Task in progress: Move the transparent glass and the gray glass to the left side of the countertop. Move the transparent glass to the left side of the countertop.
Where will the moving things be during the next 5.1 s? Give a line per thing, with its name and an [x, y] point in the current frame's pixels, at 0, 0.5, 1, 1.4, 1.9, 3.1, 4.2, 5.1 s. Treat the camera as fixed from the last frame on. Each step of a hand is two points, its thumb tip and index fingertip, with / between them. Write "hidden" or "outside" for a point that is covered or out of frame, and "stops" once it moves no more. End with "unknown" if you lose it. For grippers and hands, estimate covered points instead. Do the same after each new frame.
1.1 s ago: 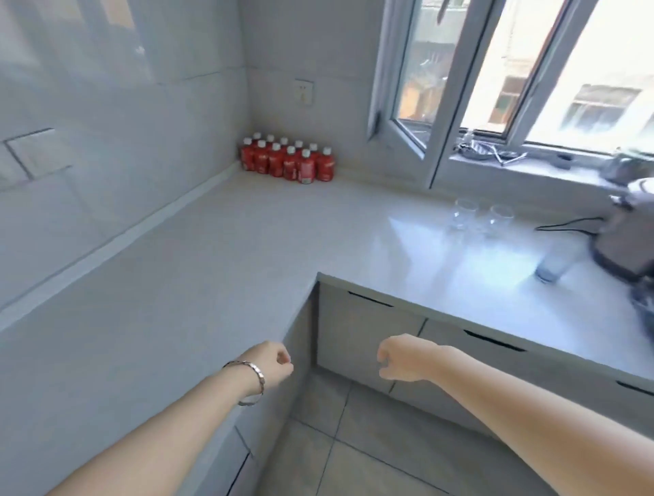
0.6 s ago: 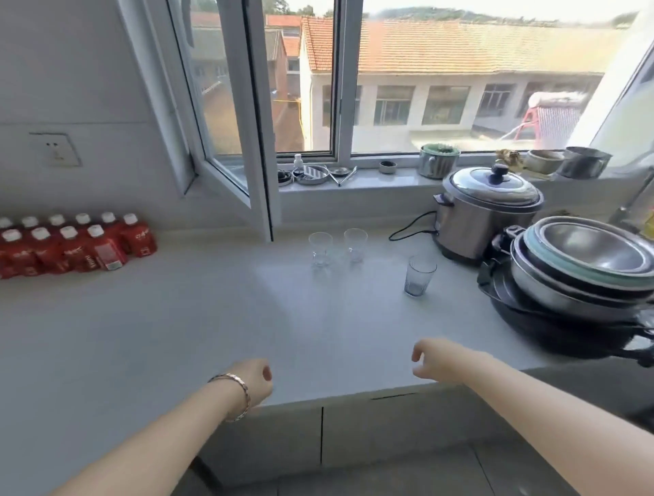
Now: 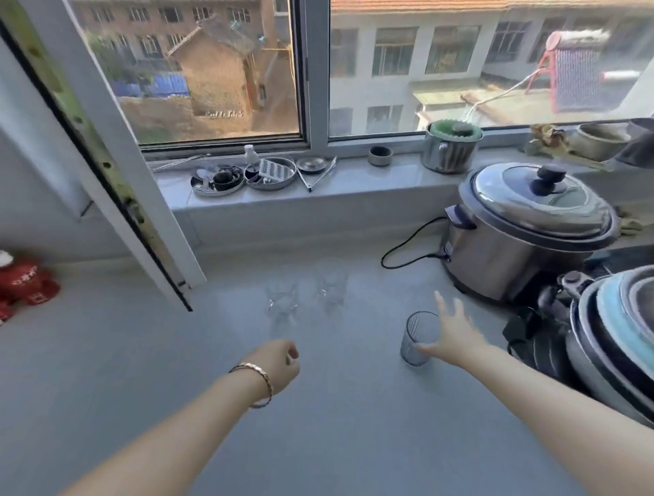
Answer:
gray ribbed glass: [419, 339] [400, 293] [386, 292] [298, 373] hidden hidden hidden hidden
transparent glass cup: [331, 287] [331, 287] [329, 287] [210, 452] hidden hidden hidden hidden
left hand: [293, 358]/[295, 356] [336, 276]/[313, 245] [347, 295]/[318, 268] [242, 447]/[182, 414] unknown
right hand: [413, 344]/[437, 291] [392, 298]/[400, 276] [378, 297]/[379, 271] [291, 395]/[267, 344] unknown

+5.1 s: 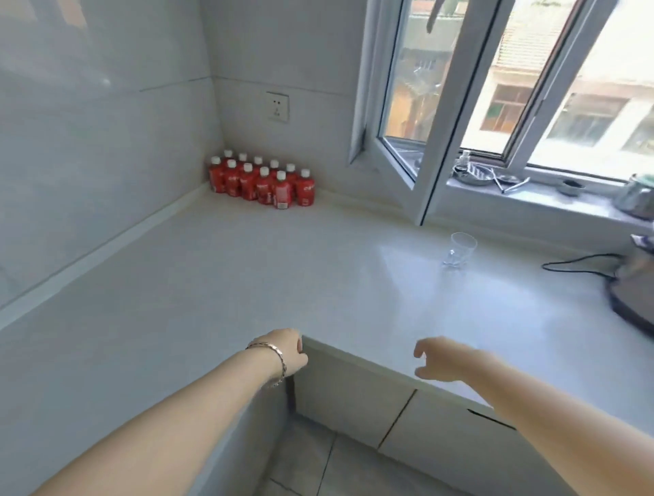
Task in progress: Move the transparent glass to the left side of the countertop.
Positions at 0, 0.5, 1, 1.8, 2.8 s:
transparent glass cup: [460, 251] [460, 251] [460, 251] [366, 312] outside
left hand: [302, 356]/[302, 359] [381, 270]/[382, 269] [384, 269]/[388, 266] [309, 361]/[303, 365] unknown
right hand: [416, 366]/[413, 349] [477, 291]/[480, 288] [465, 253]/[462, 226] [374, 320]/[341, 293] outside

